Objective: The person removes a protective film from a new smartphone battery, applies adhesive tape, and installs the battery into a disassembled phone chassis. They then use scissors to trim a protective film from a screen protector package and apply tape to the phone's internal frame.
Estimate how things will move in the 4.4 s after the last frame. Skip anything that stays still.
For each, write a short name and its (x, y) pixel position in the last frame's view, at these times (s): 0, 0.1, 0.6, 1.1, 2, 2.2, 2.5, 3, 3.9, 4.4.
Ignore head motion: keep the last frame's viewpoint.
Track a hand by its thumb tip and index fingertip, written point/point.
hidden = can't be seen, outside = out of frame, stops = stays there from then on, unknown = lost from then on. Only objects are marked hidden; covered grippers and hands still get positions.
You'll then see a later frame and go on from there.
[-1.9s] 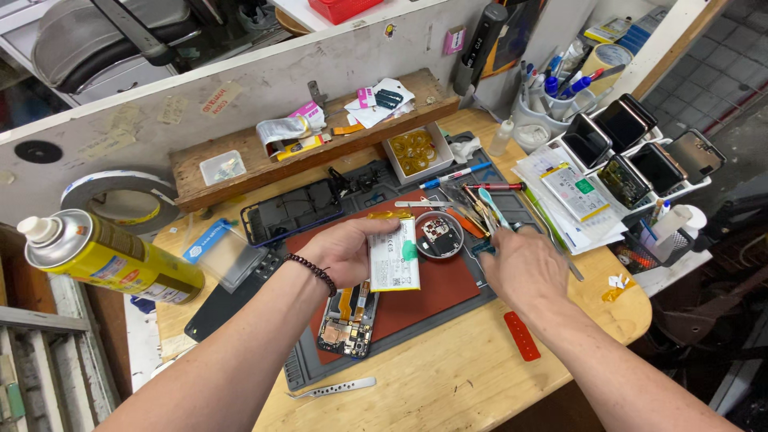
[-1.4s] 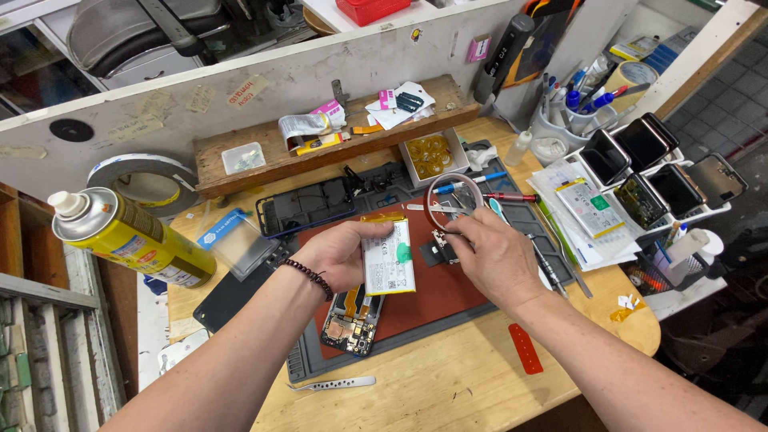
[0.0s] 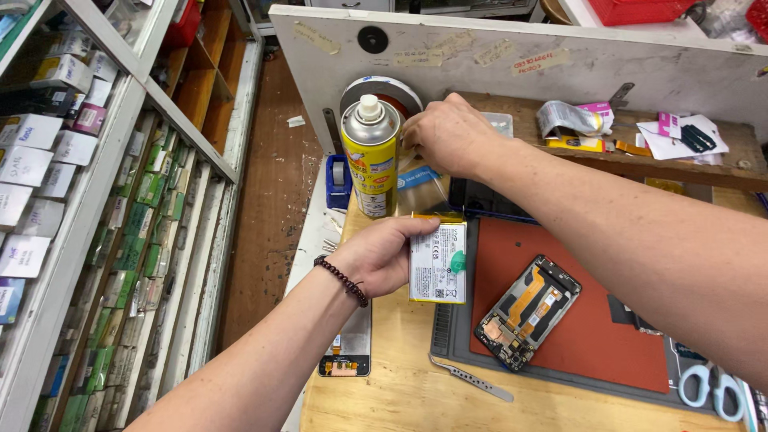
white phone battery with green tab: (438, 259) (443, 255) (501, 253) (570, 238) (571, 244) (583, 254) (579, 252) (577, 268) (582, 269) (569, 277)
left hand: (434, 220)/(447, 224) (436, 217)/(446, 221) (505, 220)/(514, 220) (576, 215)/(574, 220) (575, 209)/(574, 205) (587, 227)/(584, 232) (586, 218)/(582, 225) (570, 224)/(568, 232) (560, 223)/(559, 232) (578, 230)/(576, 230)
right hand: (428, 148)/(411, 151) (416, 146)/(409, 144) (524, 221)/(522, 198) (605, 219)/(593, 218) (597, 241)/(589, 231) (611, 235)/(601, 232) (622, 234)/(615, 235) (618, 233)/(608, 233) (610, 242)/(596, 240) (582, 245)/(577, 246)

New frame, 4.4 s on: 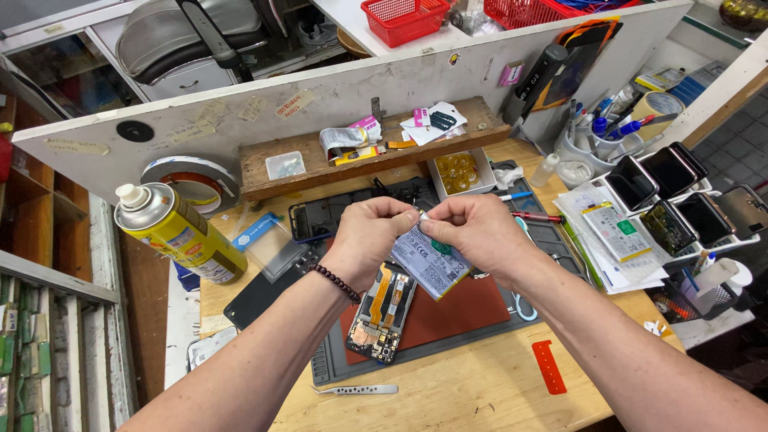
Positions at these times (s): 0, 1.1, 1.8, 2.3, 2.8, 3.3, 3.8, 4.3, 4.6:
white phone battery with green tab: (428, 257) (421, 240) (400, 254) (398, 251) (390, 251) (457, 214) (502, 217) (482, 241) (472, 224)
open phone chassis with circuitry: (382, 312) (382, 312) (382, 312) (382, 312) (382, 312) (392, 294) (415, 292) (424, 281) (423, 274)
left hand: (418, 216)/(420, 216) (385, 236)/(378, 206) (387, 239)/(391, 233) (389, 236)/(394, 228) (384, 236)/(389, 228) (422, 297)/(368, 275) (383, 307)/(412, 282) (400, 290)/(433, 261) (443, 308)/(406, 236)
right hand: (423, 227)/(423, 229) (438, 220)/(439, 224) (432, 216)/(428, 220) (438, 220)/(433, 226) (423, 224)/(418, 220) (477, 196)/(470, 197) (531, 202)/(520, 206) (508, 228)/(501, 234) (494, 213)/(494, 221)

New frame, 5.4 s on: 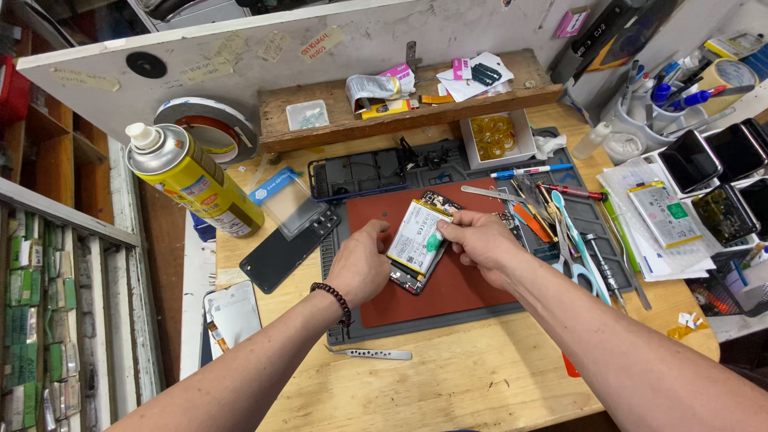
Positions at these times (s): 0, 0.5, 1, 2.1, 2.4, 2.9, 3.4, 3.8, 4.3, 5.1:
open phone chassis with circuitry: (422, 245) (424, 240) (425, 240) (423, 242) (422, 242) (424, 241) (435, 232) (423, 228) (423, 224) (427, 222)
left hand: (382, 261)/(382, 227) (436, 279)/(397, 226) (426, 282)/(395, 241) (411, 269)/(396, 229) (404, 271)/(396, 236) (428, 278)/(397, 242) (442, 231)/(406, 211) (422, 198)/(423, 198) (424, 194)/(423, 191) (423, 196)/(424, 190)
right hand: (438, 225)/(442, 233) (435, 237)/(445, 228) (435, 243)/(446, 227) (436, 243)/(447, 231) (437, 238)/(448, 224) (440, 238)/(457, 221) (450, 223)/(445, 216) (450, 194)/(443, 186) (445, 194)/(444, 186) (444, 190)/(445, 181)

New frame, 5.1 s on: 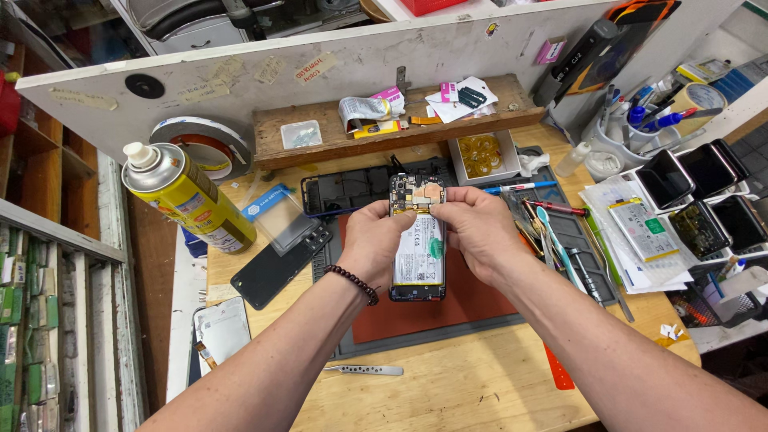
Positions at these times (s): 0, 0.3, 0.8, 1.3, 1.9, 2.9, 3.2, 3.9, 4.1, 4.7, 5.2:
white phone battery with green tab: (420, 250) (420, 246) (421, 248) (421, 249) (427, 245) (416, 234) (434, 225) (423, 233) (424, 231) (429, 230) (414, 245)
open phone chassis with circuitry: (418, 238) (419, 234) (419, 236) (418, 236) (423, 236) (414, 237) (408, 253) (411, 272) stops
left hand: (414, 212)/(414, 206) (407, 205)/(414, 202) (404, 207)/(413, 202) (411, 202)/(416, 201) (410, 209)/(415, 203) (374, 194)/(423, 201) (382, 217)/(409, 224) (417, 215)/(420, 213) (417, 201)/(425, 206) (425, 194)/(434, 192) (408, 224)/(411, 215)
right hand: (434, 206)/(435, 198) (431, 206)/(433, 192) (429, 206)/(430, 193) (430, 203)/(431, 193) (439, 212)/(442, 195) (437, 218)/(441, 220) (452, 223)/(448, 219) (442, 228)/(432, 223) (440, 224)/(437, 215) (455, 193)/(449, 198) (432, 228)/(435, 225)

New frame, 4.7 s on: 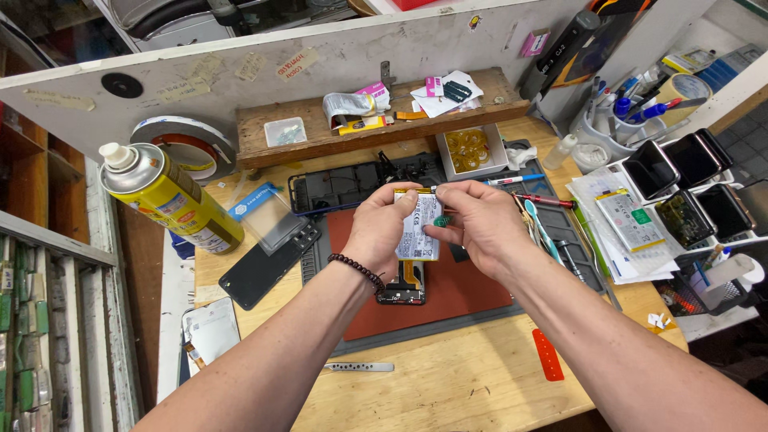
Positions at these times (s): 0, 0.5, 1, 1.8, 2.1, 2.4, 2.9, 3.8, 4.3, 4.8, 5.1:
white phone battery with green tab: (419, 226) (405, 241) (407, 256) (403, 258) (404, 260) (405, 262) (404, 263) (406, 258) (409, 250) stops
open phone chassis with circuitry: (403, 269) (403, 269) (403, 255) (403, 255) (404, 256) (404, 257) (404, 258) (404, 257) (408, 240) (403, 244) (398, 239)
left hand: (414, 190)/(424, 187) (398, 220)/(401, 212) (394, 272)/(383, 210) (395, 317)/(384, 222) (394, 319)/(385, 224) (392, 319)/(385, 226) (395, 318)/(383, 230) (414, 267)/(376, 250) (406, 242)/(405, 232) (402, 211)/(404, 208) (400, 209)/(400, 206)
right hand: (444, 188)/(438, 193) (423, 224)/(426, 221) (421, 239)/(419, 226) (416, 245)/(417, 229) (416, 248)/(416, 228) (415, 250)/(417, 229) (415, 251)/(418, 232) (423, 263)/(425, 248) (424, 214)/(426, 206) (418, 207)/(423, 201) (415, 205)/(418, 195)

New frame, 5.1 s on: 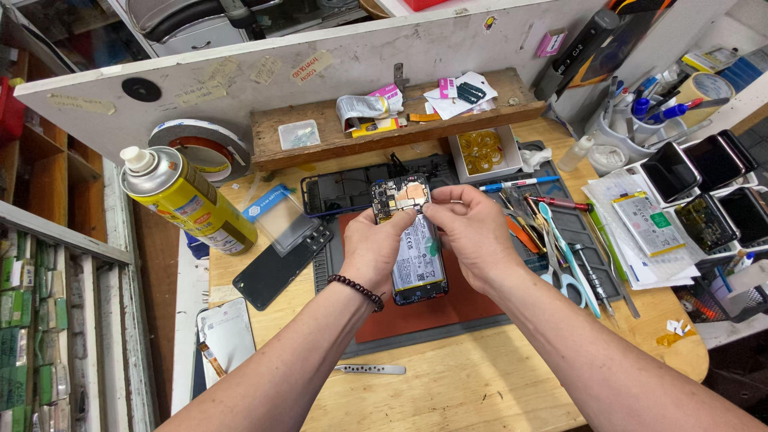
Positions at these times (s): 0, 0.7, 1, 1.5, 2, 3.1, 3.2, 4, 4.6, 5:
white phone battery with green tab: (416, 253) (424, 254) (427, 254) (430, 248) (436, 246) (437, 250) (435, 253) (436, 253) (438, 255) (440, 258)
open phone chassis with circuitry: (409, 241) (417, 239) (419, 239) (425, 235) (431, 235) (434, 239) (431, 242) (432, 241) (435, 243) (437, 247)
left hand: (412, 210)/(411, 208) (419, 210)/(418, 208) (422, 210)/(420, 207) (417, 207)/(422, 204) (416, 209)/(427, 204) (422, 209)/(434, 207) (424, 210)/(435, 209) (425, 210)/(435, 210) (426, 212)/(435, 208) (428, 217)/(438, 214)
right hand: (427, 207)/(430, 197) (427, 206)/(430, 196) (429, 205)/(433, 195) (437, 204)/(434, 192) (445, 198)/(441, 189) (448, 205)/(441, 194) (449, 208)/(443, 198) (449, 206)/(444, 198) (449, 210)/(442, 202) (451, 212)/(447, 203)

